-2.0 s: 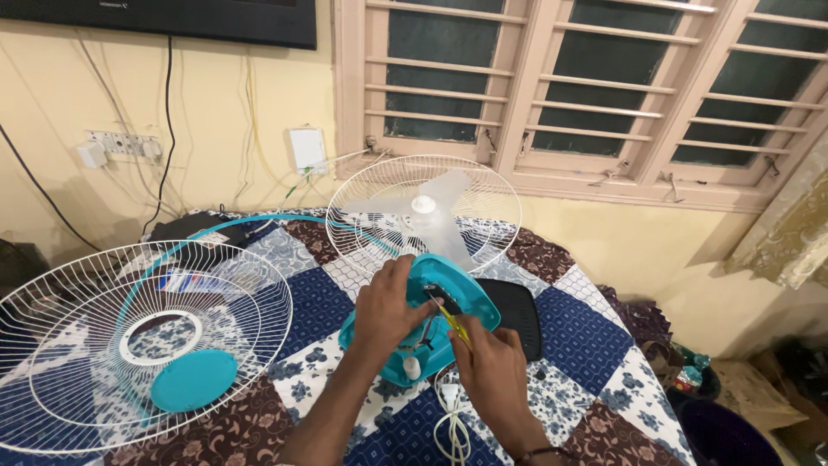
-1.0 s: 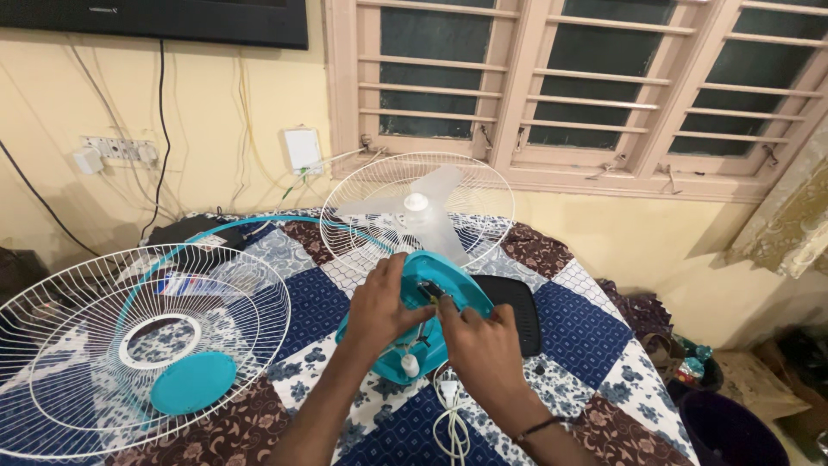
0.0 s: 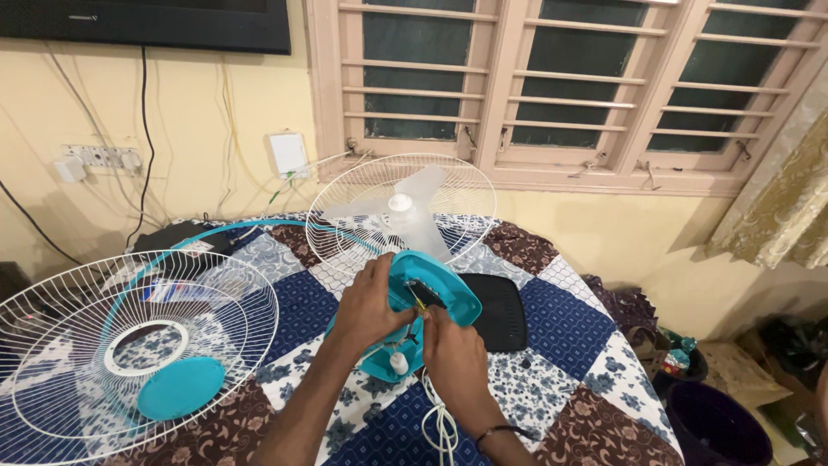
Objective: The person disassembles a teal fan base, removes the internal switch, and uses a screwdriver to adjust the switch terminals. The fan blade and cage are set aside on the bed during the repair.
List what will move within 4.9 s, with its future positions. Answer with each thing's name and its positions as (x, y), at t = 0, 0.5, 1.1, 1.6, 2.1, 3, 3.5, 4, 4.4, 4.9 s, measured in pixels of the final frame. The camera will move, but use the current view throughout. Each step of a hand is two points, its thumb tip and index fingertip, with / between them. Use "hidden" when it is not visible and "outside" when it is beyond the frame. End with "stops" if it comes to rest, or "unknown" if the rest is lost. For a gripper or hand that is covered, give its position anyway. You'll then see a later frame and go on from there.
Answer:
yellow-handled screwdriver: (426, 309) (431, 308) (425, 310) (423, 309) (416, 309) (410, 316) (439, 309) (424, 308) stops
left hand: (419, 313)/(393, 253) (403, 313)/(388, 249) (394, 314)/(379, 251) (393, 315)/(380, 253) (388, 310)/(373, 257) (380, 306)/(367, 260) (407, 296)/(381, 240) (410, 293)/(390, 245) stops
right hand: (427, 314)/(428, 312) (433, 325)/(438, 304) (425, 326)/(432, 302) (424, 325)/(429, 304) (415, 318)/(421, 309) (422, 318)/(399, 321) (438, 317)/(443, 310) (423, 318)/(425, 301) stops

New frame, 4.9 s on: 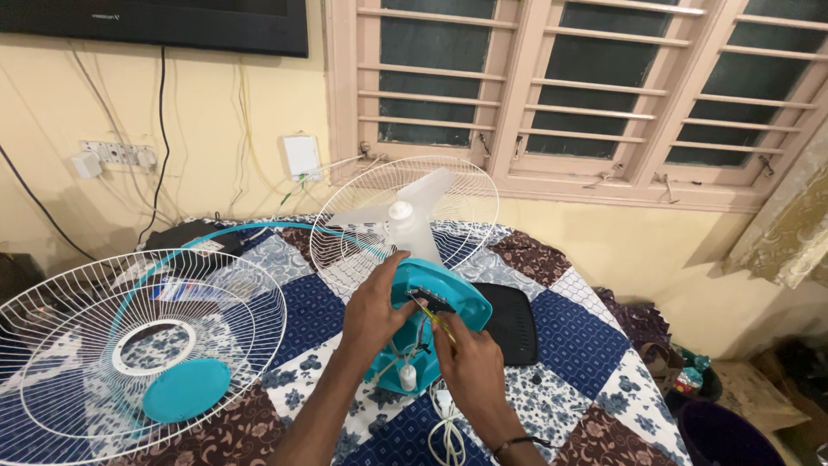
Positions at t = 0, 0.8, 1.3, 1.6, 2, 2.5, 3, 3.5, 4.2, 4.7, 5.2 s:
right hand: (434, 328)/(437, 317) (434, 327)/(421, 341) (439, 336)/(418, 334) (455, 328)/(450, 319) (443, 334)/(445, 314) (437, 332)/(440, 314) (439, 333)/(442, 313) (437, 328)/(439, 317) (450, 329)/(424, 331) (455, 342)/(455, 335) (446, 339)/(445, 308)

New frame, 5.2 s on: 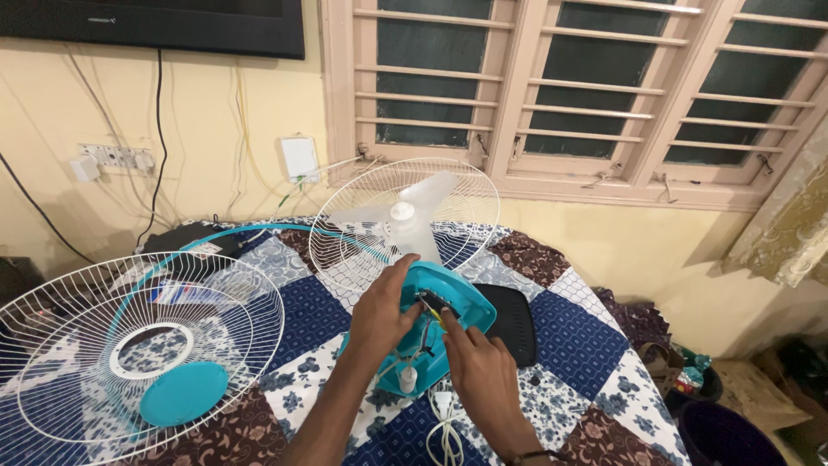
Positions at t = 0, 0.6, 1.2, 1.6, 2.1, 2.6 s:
right hand: (446, 341)/(445, 310) (445, 334)/(446, 310) (442, 326)/(439, 318) (444, 334)/(426, 337) (463, 330)/(441, 337) (454, 336)/(448, 309)

